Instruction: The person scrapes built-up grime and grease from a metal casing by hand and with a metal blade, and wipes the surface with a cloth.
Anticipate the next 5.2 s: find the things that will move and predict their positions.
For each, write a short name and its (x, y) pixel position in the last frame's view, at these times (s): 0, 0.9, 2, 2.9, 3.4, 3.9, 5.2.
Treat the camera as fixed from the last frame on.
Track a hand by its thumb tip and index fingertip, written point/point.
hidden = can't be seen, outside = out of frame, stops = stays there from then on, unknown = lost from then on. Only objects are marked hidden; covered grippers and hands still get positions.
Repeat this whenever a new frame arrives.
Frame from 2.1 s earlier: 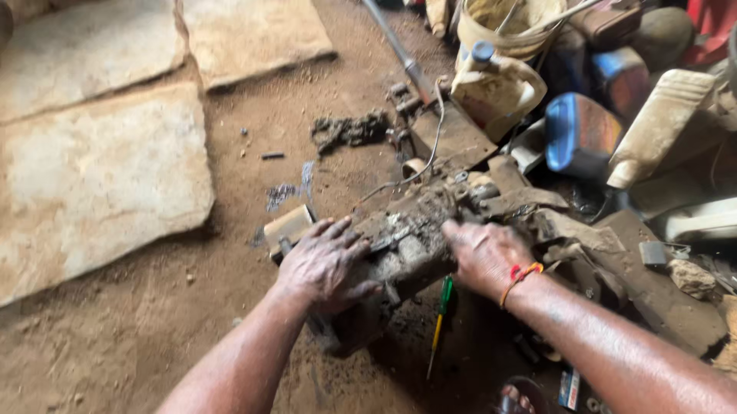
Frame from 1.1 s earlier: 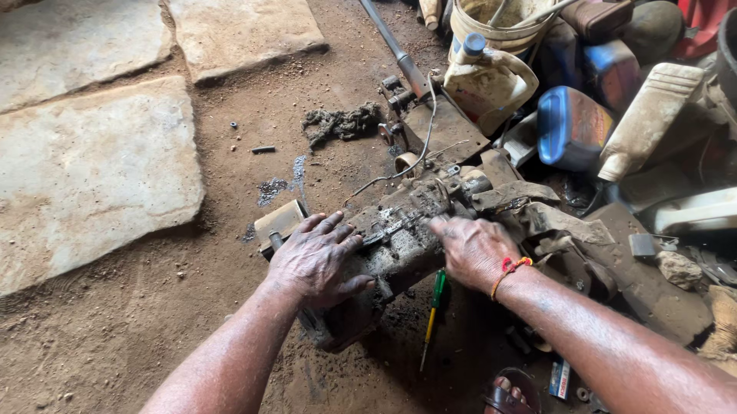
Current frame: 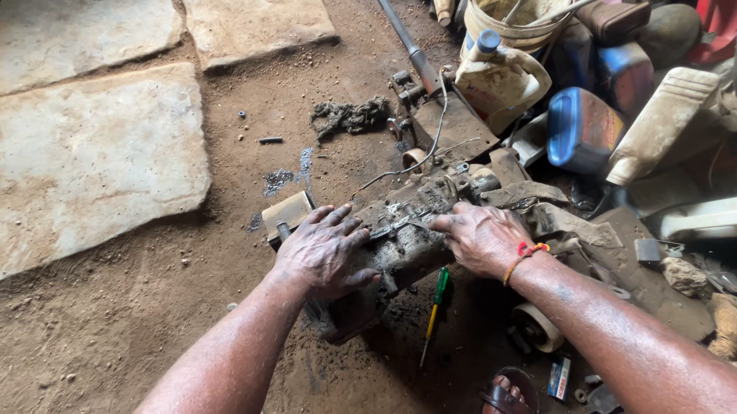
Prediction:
long flat metal blade: hidden (555, 256) (504, 269) (520, 272) (536, 262) (544, 263) (531, 284)
left hand: (376, 282)/(363, 229) (374, 279)/(363, 228) (366, 240)/(363, 206) stops
right hand: (452, 234)/(431, 227) (458, 241)/(441, 234) (407, 251)/(391, 246) (431, 269)/(402, 255) (439, 272)/(426, 269) (455, 259)/(453, 252) (448, 274)/(431, 273)

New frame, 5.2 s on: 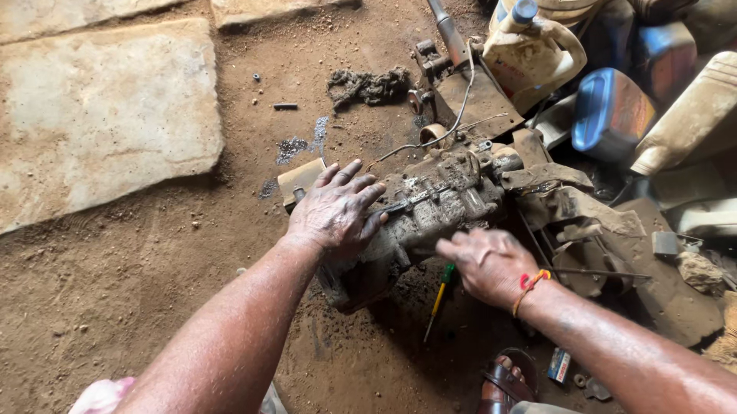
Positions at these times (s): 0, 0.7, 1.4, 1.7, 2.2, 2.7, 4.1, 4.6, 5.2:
long flat metal blade: (550, 270) (542, 290) (536, 298) (537, 286) (458, 186) (451, 176) (465, 195) (437, 198) (526, 191)
right hand: (465, 256)/(447, 254) (488, 205)/(483, 174) (475, 236)/(475, 204) (479, 226)/(475, 193) (470, 197)/(464, 186) (465, 185)/(465, 184) (469, 204)/(471, 189) (448, 214)/(449, 202) (441, 188)/(438, 188)

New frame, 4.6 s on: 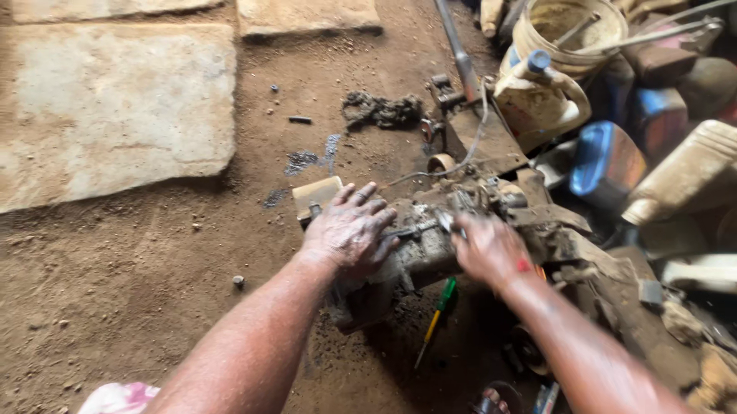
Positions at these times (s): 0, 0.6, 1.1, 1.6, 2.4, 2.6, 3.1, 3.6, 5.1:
long flat metal blade: (447, 222) (535, 225) (535, 212) (447, 204) (528, 213) (527, 228) (516, 221) (534, 221) (513, 296)
left hand: (396, 239)/(391, 208) (401, 242)/(394, 211) (401, 241)/(394, 210) (401, 242)/(392, 204) (401, 241)/(394, 200) (401, 241)/(395, 200) (400, 242)/(393, 200) (388, 244)/(386, 202) (378, 239)/(382, 189)
right hand: (457, 239)/(458, 227) (454, 214)/(449, 212) (454, 213)/(453, 214) (461, 212)/(458, 193) (449, 207)/(443, 212) (443, 214)/(444, 214) (443, 203)/(432, 204) (440, 207)/(431, 203) (434, 240)/(436, 235)

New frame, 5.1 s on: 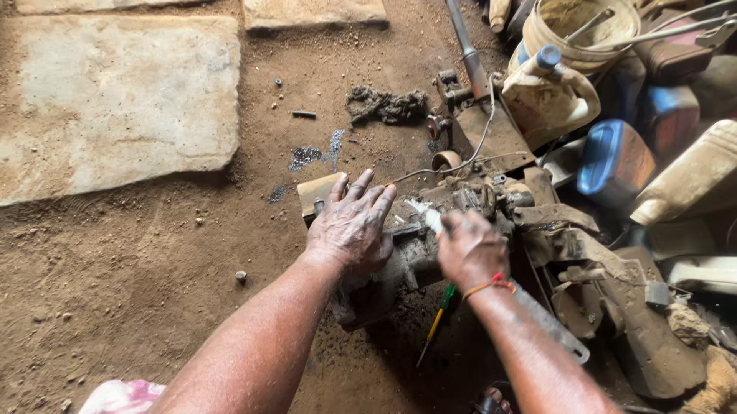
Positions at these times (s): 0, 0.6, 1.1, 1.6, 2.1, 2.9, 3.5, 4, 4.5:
long flat metal blade: (516, 294) (502, 312) (504, 247) (506, 247) (577, 314) (492, 229) (475, 198) (469, 217) (563, 281)
right hand: (438, 236)/(440, 231) (417, 253)/(419, 242) (497, 255)/(509, 238) (501, 259)/(508, 238) (497, 242)/(497, 228) (498, 242)/(498, 222) (488, 215)/(482, 206) (475, 230)/(475, 217) (478, 218)/(473, 218)

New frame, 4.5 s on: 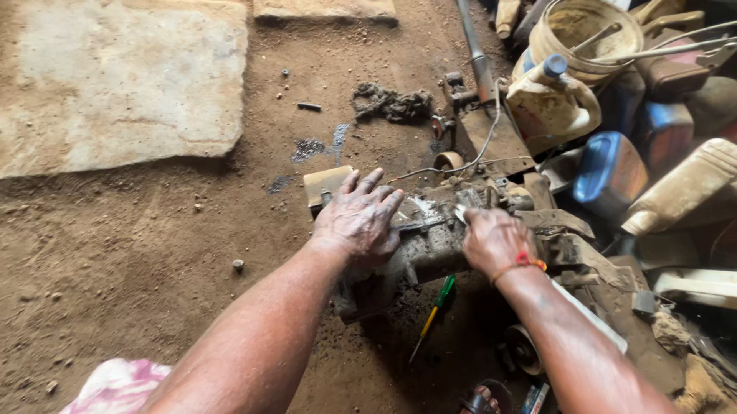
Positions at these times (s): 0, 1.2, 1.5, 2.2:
long flat metal blade: (555, 287) (458, 233) (531, 254) (629, 312)
right hand: (476, 223)/(471, 222) (481, 254)/(467, 233) (531, 267)/(523, 241) (518, 261)/(514, 246)

